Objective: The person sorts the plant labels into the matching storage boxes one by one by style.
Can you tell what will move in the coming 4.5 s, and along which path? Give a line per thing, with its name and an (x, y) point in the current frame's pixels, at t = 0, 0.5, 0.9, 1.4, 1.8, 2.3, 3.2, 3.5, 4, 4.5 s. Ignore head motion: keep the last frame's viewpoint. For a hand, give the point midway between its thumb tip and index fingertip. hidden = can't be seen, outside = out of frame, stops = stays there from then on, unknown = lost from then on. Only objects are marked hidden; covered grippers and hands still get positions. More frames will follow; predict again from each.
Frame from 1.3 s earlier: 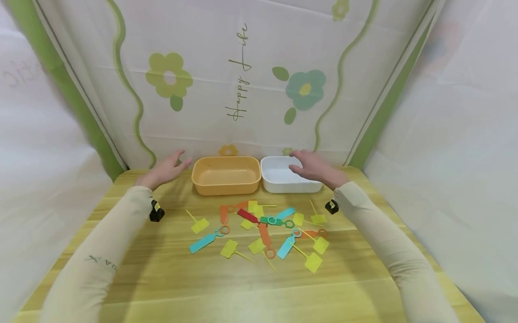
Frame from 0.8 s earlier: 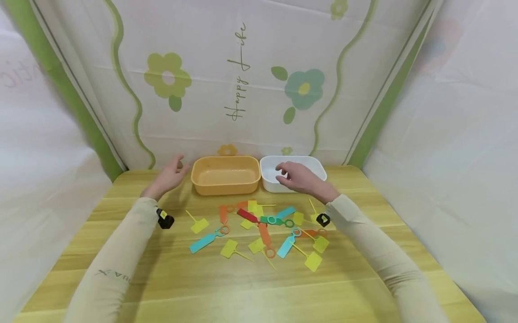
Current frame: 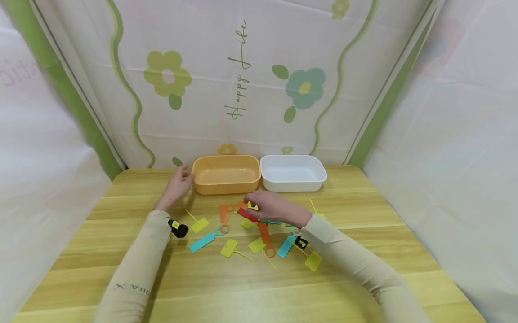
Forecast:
orange plant tag with ring: (223, 215) (223, 215) (223, 215) (223, 213) (224, 212) hidden hidden (232, 200) (237, 194) (251, 180)
right hand: (244, 210) (234, 223) (228, 232) (225, 235) (226, 234) (224, 232) (234, 213) (240, 201) (248, 190) (262, 174)

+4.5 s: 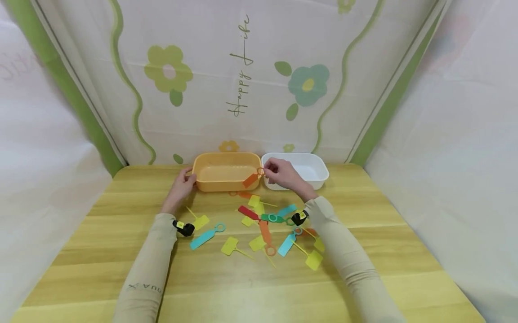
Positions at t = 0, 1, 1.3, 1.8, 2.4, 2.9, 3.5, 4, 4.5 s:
orange plant tag with ring: (253, 179) (277, 164) (281, 167) (296, 179) stops
right hand: (263, 172) (289, 158) (293, 160) (293, 159) (253, 184) (228, 210) (216, 230) (214, 235) (218, 234)

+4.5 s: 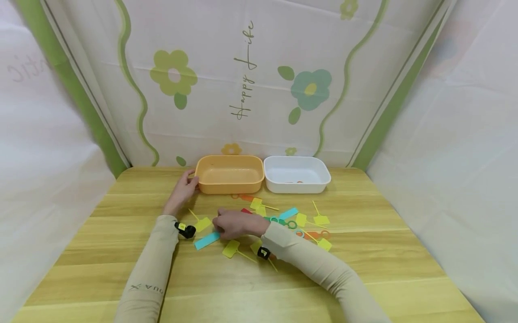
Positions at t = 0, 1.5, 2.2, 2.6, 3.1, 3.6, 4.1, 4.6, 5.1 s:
turquoise plant tag with ring: (209, 240) (233, 213) (256, 189) (268, 178) (284, 168) (288, 165) (284, 180) stops
right hand: (220, 236) (243, 220) (264, 195) (276, 185) (293, 176) (296, 174) (294, 173) (280, 174) (269, 186)

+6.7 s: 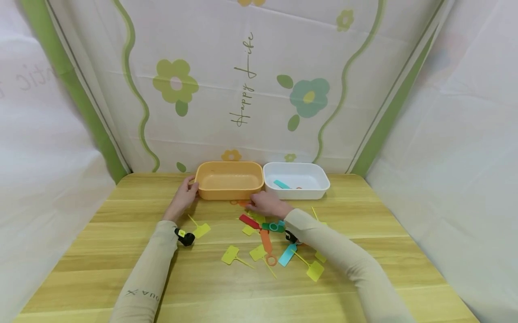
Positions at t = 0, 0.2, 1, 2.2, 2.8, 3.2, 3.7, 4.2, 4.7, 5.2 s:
orange plant tag with ring: (244, 204) (244, 204) (242, 209) (242, 211) (249, 203) (258, 191) (267, 180) (280, 172) (287, 173) (290, 176)
right hand: (250, 209) (248, 209) (246, 212) (245, 213) (251, 205) (263, 194) (271, 184) (283, 175) (291, 174) (296, 176)

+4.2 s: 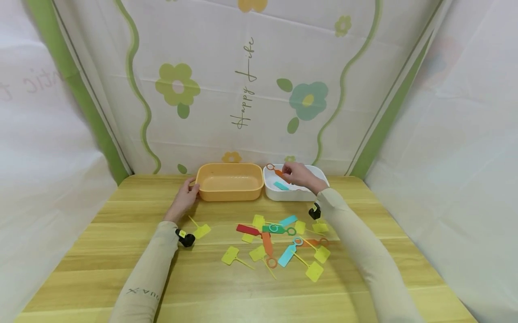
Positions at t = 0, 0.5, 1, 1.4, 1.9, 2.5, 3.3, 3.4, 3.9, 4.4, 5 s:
orange plant tag with ring: (279, 173) (287, 174) (290, 177) (288, 188) stops
right hand: (283, 176) (291, 176) (296, 177) (294, 178) (278, 183) (260, 205) (245, 228) (244, 229) stops

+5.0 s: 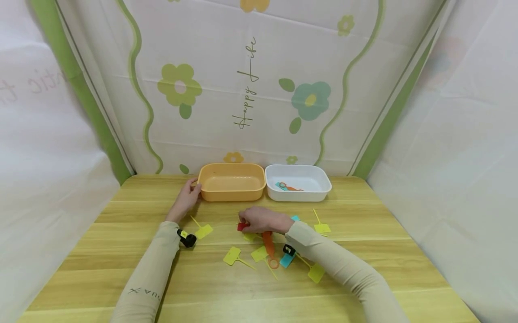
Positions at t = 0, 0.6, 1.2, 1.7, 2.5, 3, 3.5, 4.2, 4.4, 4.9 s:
red plant tag with ring: (244, 227) (250, 208) (270, 192) (284, 179) (296, 173) (294, 187) stops
right hand: (242, 230) (249, 212) (268, 188) (284, 174) (298, 168) (300, 169) (291, 182) (275, 213) (271, 222) (264, 237)

